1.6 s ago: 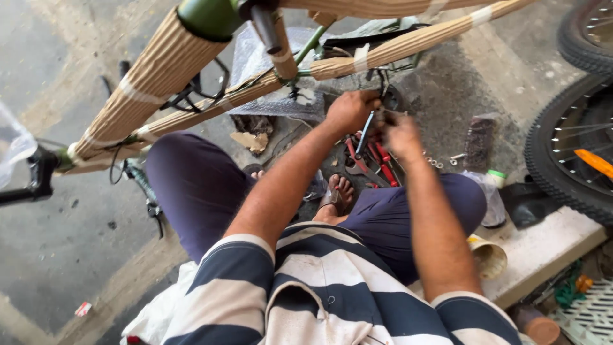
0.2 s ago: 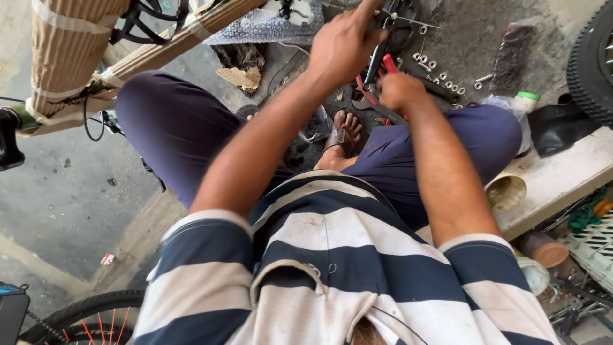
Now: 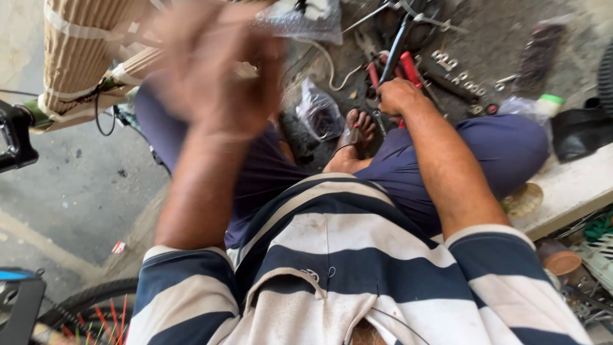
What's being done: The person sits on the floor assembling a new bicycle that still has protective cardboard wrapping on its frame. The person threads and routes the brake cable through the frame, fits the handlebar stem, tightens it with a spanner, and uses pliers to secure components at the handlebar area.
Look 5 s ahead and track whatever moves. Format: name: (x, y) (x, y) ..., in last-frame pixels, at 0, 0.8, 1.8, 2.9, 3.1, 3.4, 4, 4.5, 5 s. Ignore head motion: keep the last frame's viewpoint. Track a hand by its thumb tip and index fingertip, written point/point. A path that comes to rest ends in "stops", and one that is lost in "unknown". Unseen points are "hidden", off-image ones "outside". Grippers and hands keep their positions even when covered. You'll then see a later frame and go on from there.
green bicycle frame wrapped in cardboard: (81, 34) outside outside outside outside outside outside outside outside
large flat double-ended steel spanner: hidden hidden outside (204, 75) (191, 47) outside outside outside (273, 4)
left hand: (268, 29)/(243, 8) outside outside (201, 107)/(205, 103) (216, 131)/(198, 117) (219, 62)/(201, 13) (191, 13)/outside outside (271, 47)/(262, 43)
right hand: (386, 106)/(383, 100) (372, 88)/(372, 64) outside (237, 103)/(230, 80) (244, 68)/(244, 60) outside outside outside outside

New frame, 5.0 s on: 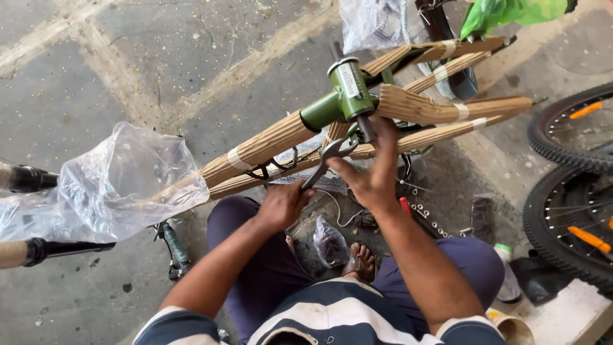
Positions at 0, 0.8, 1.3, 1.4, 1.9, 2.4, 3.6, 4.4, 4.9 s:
green bicycle frame wrapped in cardboard: (321, 112) (318, 110) (318, 110) (318, 110) (318, 110) (318, 110) (321, 114) (315, 124) (330, 115)
large flat double-ended steel spanner: (317, 172) (315, 140) (321, 140) (337, 141) (356, 190) (410, 203) (477, 48) (512, 30) (501, 27)
left hand: (313, 195)/(305, 193) (300, 156)/(286, 156) (314, 164)/(307, 163) (337, 166)/(331, 164) (351, 219)/(351, 207) (368, 212)/(377, 193) (373, 117)/(311, 63) (433, 106)/(430, 49) (441, 80)/(412, 95)
right hand: (331, 166)/(366, 122) (352, 128)/(346, 120) (311, 141)/(341, 107) (322, 144)/(349, 110) (357, 193)/(364, 174) (421, 216)/(447, 207) outside outside outside

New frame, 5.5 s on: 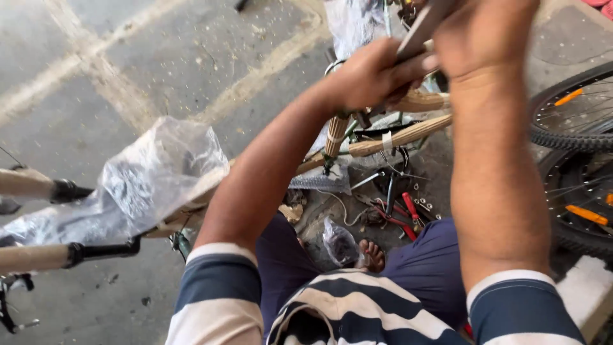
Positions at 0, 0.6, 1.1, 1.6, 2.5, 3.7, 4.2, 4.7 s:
large flat double-ended steel spanner: (419, 34) (449, 53) (437, 53) (436, 51) (488, 143) (314, 144) (323, 143) (319, 142)
left hand: (431, 64)/(406, 83) (425, 86)/(407, 84) (426, 87)/(405, 81) (427, 88)/(400, 95) (410, 144)/(418, 132) (353, 119)/(335, 69) stops
right hand: outside (537, 7)/(499, 27) (518, 6)/(489, 45) (528, 6)/(487, 28) (460, 200)/(452, 171) (308, 148)/(295, 150) (315, 143)/(303, 156) (290, 163)/(294, 150)

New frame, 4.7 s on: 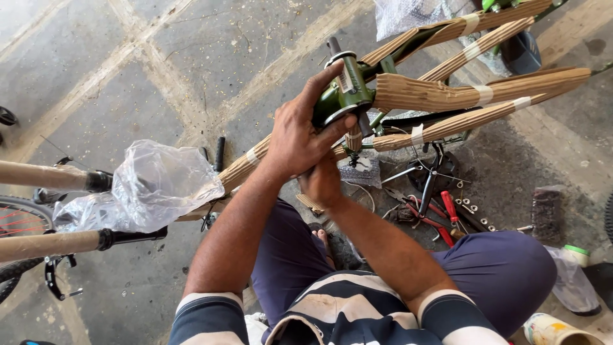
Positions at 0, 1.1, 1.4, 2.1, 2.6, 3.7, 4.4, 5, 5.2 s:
green bicycle frame wrapped in cardboard: (326, 105) (333, 109) (343, 106) (331, 108) (330, 108) (330, 110) (330, 113) (330, 114) (333, 106)
large flat double-ended steel spanner: (323, 144) (341, 165) (334, 169) (314, 158) (315, 147) (312, 147) (314, 144) (319, 145) (319, 148)
left hand: (357, 122)/(337, 65) (317, 161)/(280, 113) (310, 176)/(275, 121) (296, 156)/(271, 125) (290, 169)/(272, 124) (274, 194)/(278, 126) (276, 191)/(279, 137) (283, 189)/(279, 141) (285, 186)/(278, 137)
right hand: (296, 163)/(301, 149) (366, 158)/(349, 166) (361, 155)/(343, 166) (338, 148)/(311, 162) (339, 141)/(313, 151) (336, 146)/(307, 156) (335, 147)/(306, 157) (335, 149)/(311, 158) (340, 138)/(313, 149)

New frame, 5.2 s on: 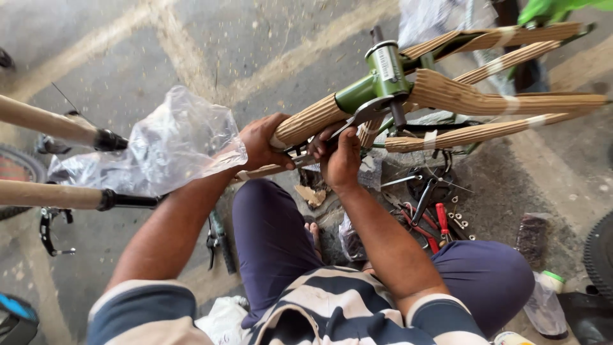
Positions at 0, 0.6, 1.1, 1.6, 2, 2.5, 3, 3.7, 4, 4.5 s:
green bicycle frame wrapped in cardboard: (352, 97) (351, 91) (358, 90) (367, 86) (368, 89) (369, 88) (370, 89) (370, 90) (370, 90) (364, 90)
large flat double-ended steel spanner: (340, 131) (369, 222) (387, 229) stops
silver bottom bracket lock ring: (381, 47) (381, 47) (381, 47) (381, 47) (381, 42) (382, 40) (386, 38) (386, 38) (390, 34) hidden
left hand: (291, 169)/(293, 119) (363, 38)/(366, 44) (369, 16)/(378, 36) (358, 2)/(374, 20) (362, 2)/(376, 14) (361, 1)/(383, 14) (363, 5)/(381, 15) (373, 12)/(387, 18) (390, 30)/(397, 23) (411, 22)/(408, 35)
right hand: (356, 129)/(327, 136) (356, 218)/(362, 217) (362, 187)/(367, 178) (419, 5)/(413, 6) (411, 26)/(405, 23) (403, 31)/(395, 25) (405, 30)/(396, 24) (398, 30)/(395, 28) (418, 8)/(406, 20) outside/(441, 3)

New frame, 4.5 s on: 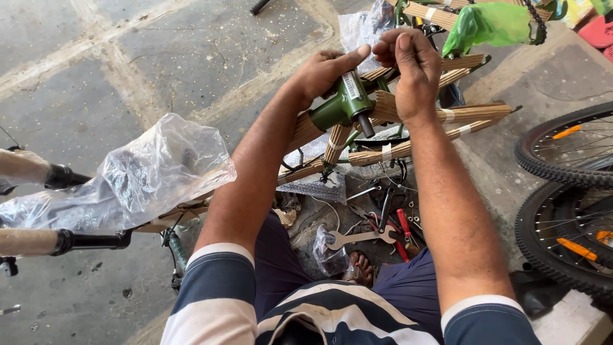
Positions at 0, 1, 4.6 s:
green bicycle frame wrapped in cardboard: (327, 113) (313, 110) (313, 110)
left hand: (362, 56)/(359, 66) (370, 10)/(361, 19) unknown
right hand: (402, 38)/(385, 41) (383, 48)/(385, 42) (436, 314)/(443, 316)

